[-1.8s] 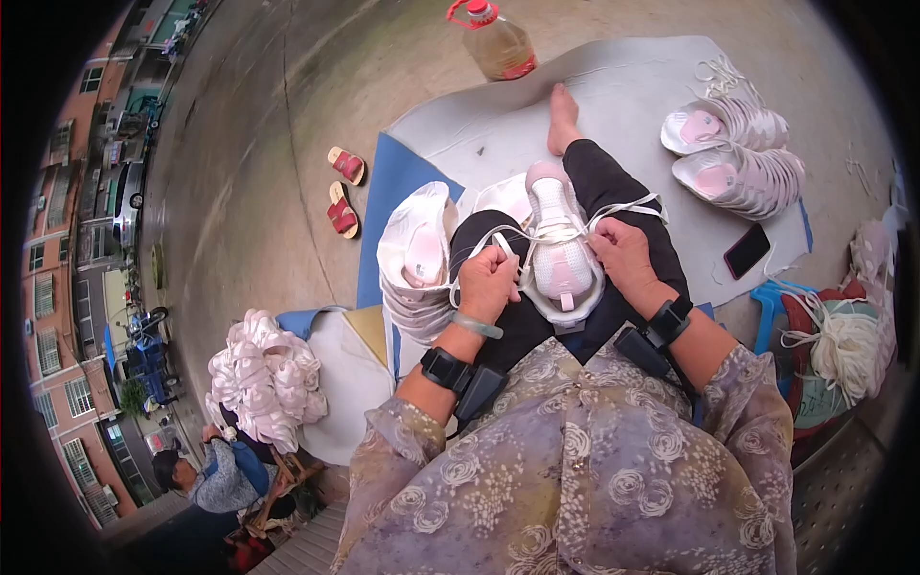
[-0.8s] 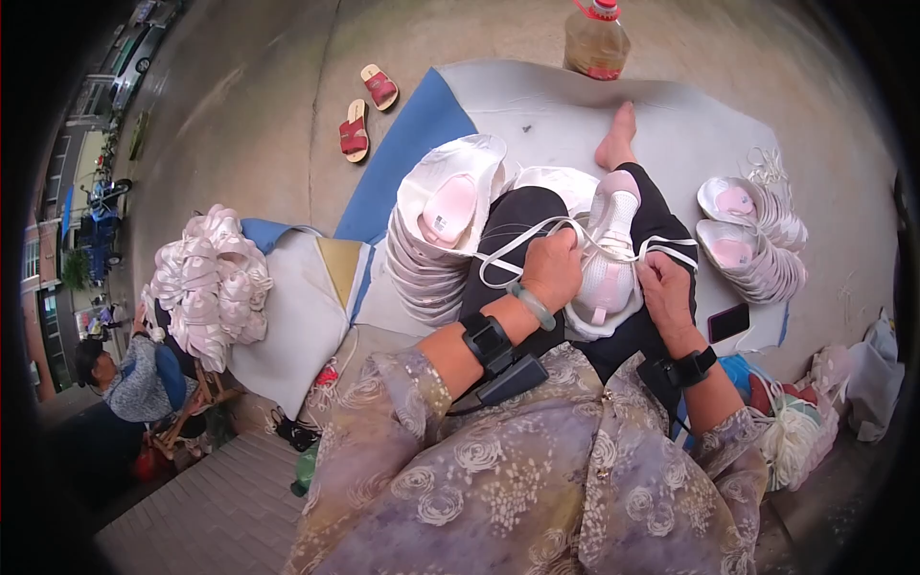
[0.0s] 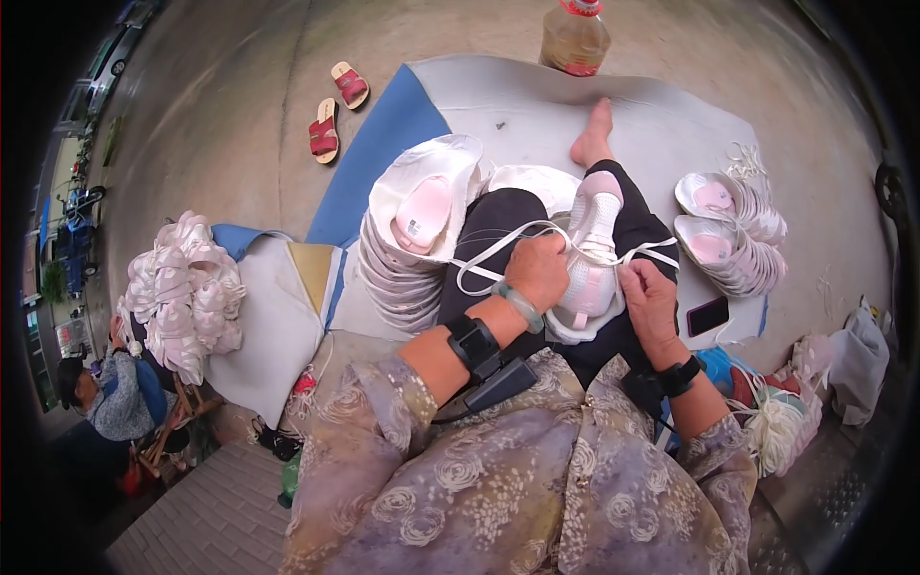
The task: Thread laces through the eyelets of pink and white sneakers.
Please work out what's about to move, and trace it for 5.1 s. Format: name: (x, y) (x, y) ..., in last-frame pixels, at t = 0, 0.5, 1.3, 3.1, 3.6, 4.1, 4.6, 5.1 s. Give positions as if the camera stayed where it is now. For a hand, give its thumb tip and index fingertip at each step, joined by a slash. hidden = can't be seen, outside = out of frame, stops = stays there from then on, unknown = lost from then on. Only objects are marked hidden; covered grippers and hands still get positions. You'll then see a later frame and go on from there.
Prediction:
pink and white sneaker: (591, 260) (589, 255) (584, 245) (586, 252) (636, 262) (606, 265) (586, 253) (582, 256)
white shoelace: (591, 252) (591, 245) (581, 238) (605, 250) (669, 321) (551, 264) (584, 248) (584, 245)
left hand: (559, 252)/(562, 257) (569, 265)/(560, 251) (552, 256)/(554, 247) (588, 254)/(580, 250) (661, 299)/(649, 302) (482, 233)/(486, 225) (573, 290)/(577, 286) (564, 262)/(563, 257)
right hand: (619, 273)/(626, 274) (616, 275)/(622, 264) (582, 273)/(585, 274) (607, 295)/(620, 276) (713, 346)/(695, 326) (602, 306)/(595, 312) (584, 302)/(579, 295) (596, 280)/(599, 270)

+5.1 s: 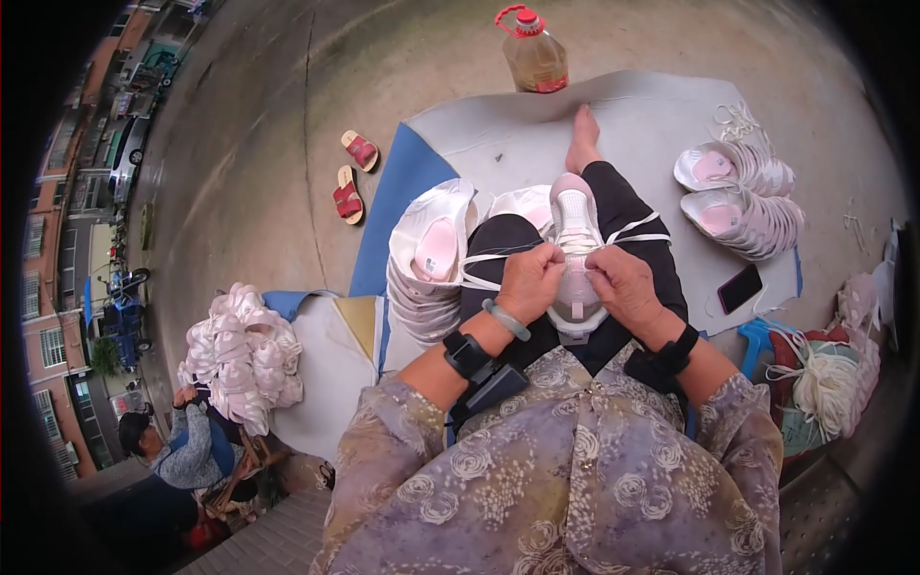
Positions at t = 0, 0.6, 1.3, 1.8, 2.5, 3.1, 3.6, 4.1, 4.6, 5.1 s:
white shoelace: (576, 246) (576, 243) (575, 244) (574, 246) (592, 257) (603, 261) (599, 244) (600, 250) (602, 250) (534, 261)
left hand: (562, 266)/(562, 261) (554, 273)/(555, 271) (559, 263)/(558, 256) (565, 260)/(564, 245) (558, 274)/(567, 246) (543, 267)/(552, 245) (585, 263)/(585, 259) (589, 263)/(584, 256) (592, 258)/(590, 254) (352, 312)/(352, 318)
right hand: (595, 275)/(595, 265) (596, 272)/(598, 263) (592, 273)/(593, 260) (586, 262)/(587, 257) (645, 277)/(645, 259) (710, 300)/(711, 298) (595, 284)/(601, 256) (599, 276)/(608, 253) (603, 273)/(609, 254) (602, 274)/(612, 247)

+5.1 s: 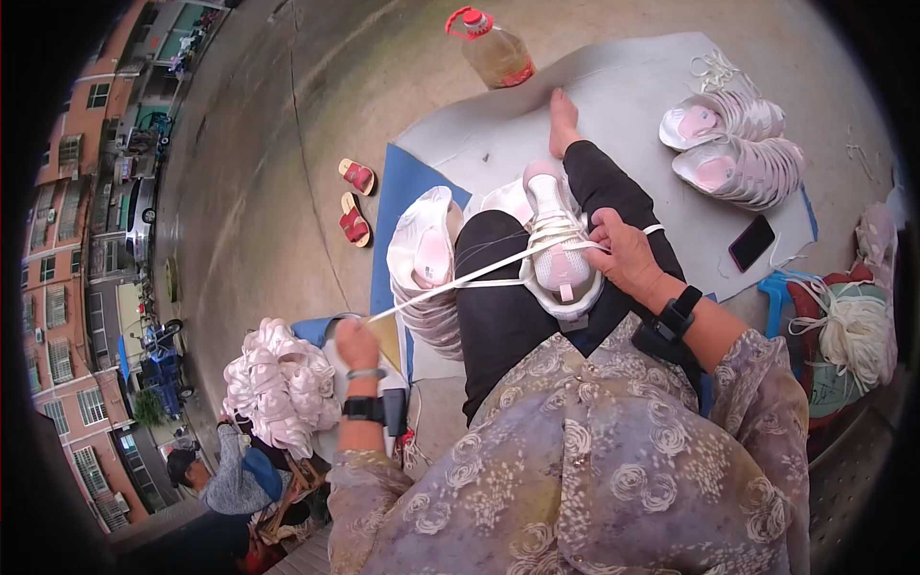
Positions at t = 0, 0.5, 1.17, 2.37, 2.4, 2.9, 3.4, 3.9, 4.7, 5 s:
white shoelace: (532, 252) (552, 240) (551, 238) (547, 242) (547, 242) (547, 231) (551, 226) (573, 224) stops
left hand: (366, 326)/(366, 330) (511, 263)/(508, 251) (532, 269)/(525, 266) (515, 288)/(508, 289) (517, 292)/(509, 292) (517, 288)/(509, 288) (510, 244)/(519, 244) (540, 257)/(539, 251) stops
right hand: (590, 252)/(597, 224) (592, 252)/(597, 224) (582, 230)/(583, 229) (585, 259)/(587, 240) (586, 260)/(587, 241) (568, 246)/(565, 222) (650, 93)/(609, 105) unknown

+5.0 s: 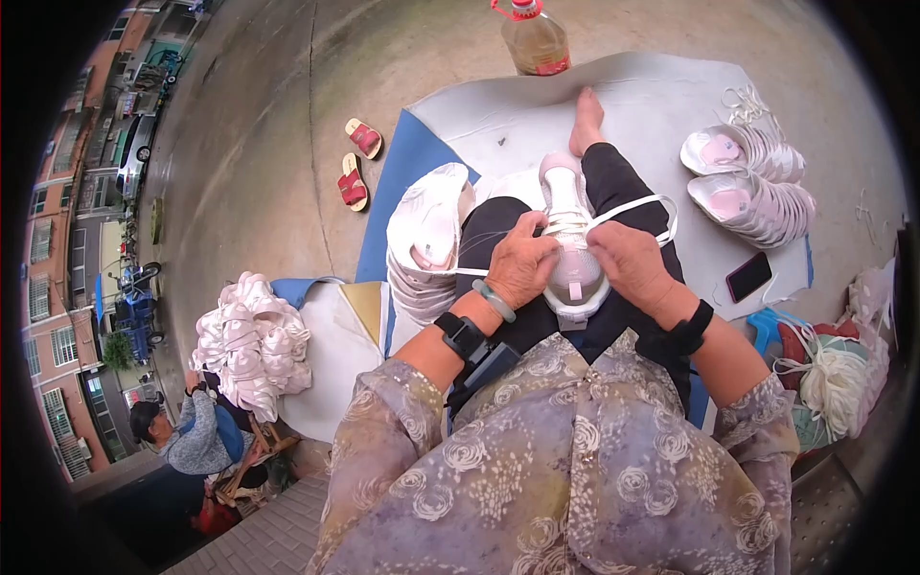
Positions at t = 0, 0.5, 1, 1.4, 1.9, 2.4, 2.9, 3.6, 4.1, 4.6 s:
white shoelace: (586, 224) (588, 223) (588, 223) (588, 223) (586, 229) (580, 231) (578, 224) (572, 228) (549, 244) (571, 232)
left hand: (552, 259)/(556, 245) (562, 259)/(557, 252) (565, 258)/(557, 249) (564, 257)/(558, 245) (567, 266)/(565, 249) (564, 263)/(561, 246) (564, 261)/(560, 246) (549, 247)/(543, 245) (386, 261)/(381, 253) (534, 252)/(534, 248)
right hand: (595, 252)/(594, 247) (604, 261)/(600, 251) (604, 264)/(602, 254) (600, 261)/(598, 251) (595, 259)/(598, 257) (587, 253)/(589, 249) (583, 249)/(584, 249) (608, 249)/(597, 238) (614, 225)/(611, 211) (602, 216)/(596, 210)

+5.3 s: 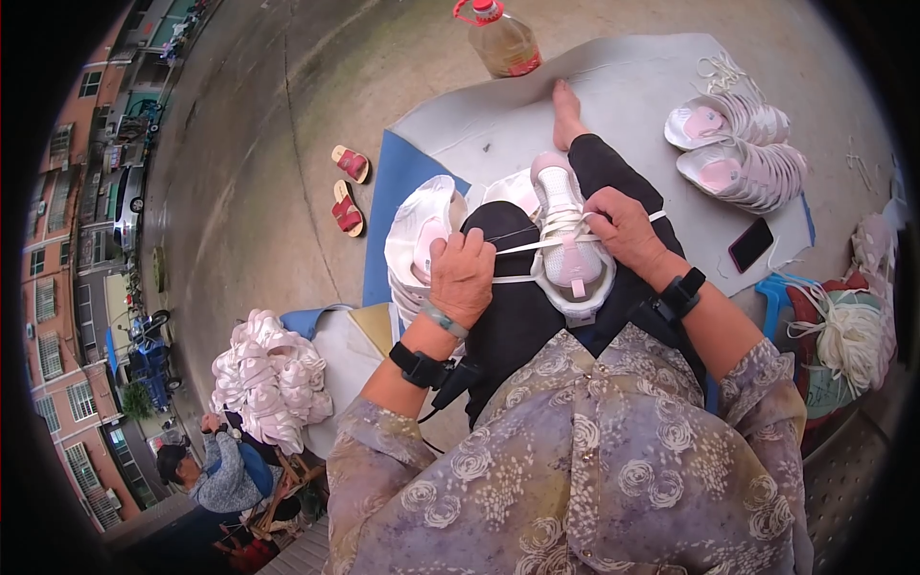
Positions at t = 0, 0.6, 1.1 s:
left hand: (481, 266)/(486, 258) (512, 266)/(512, 242) (537, 254)/(531, 249)
right hand: (592, 217)/(590, 213) (587, 236)/(589, 225) (592, 233)/(603, 233)

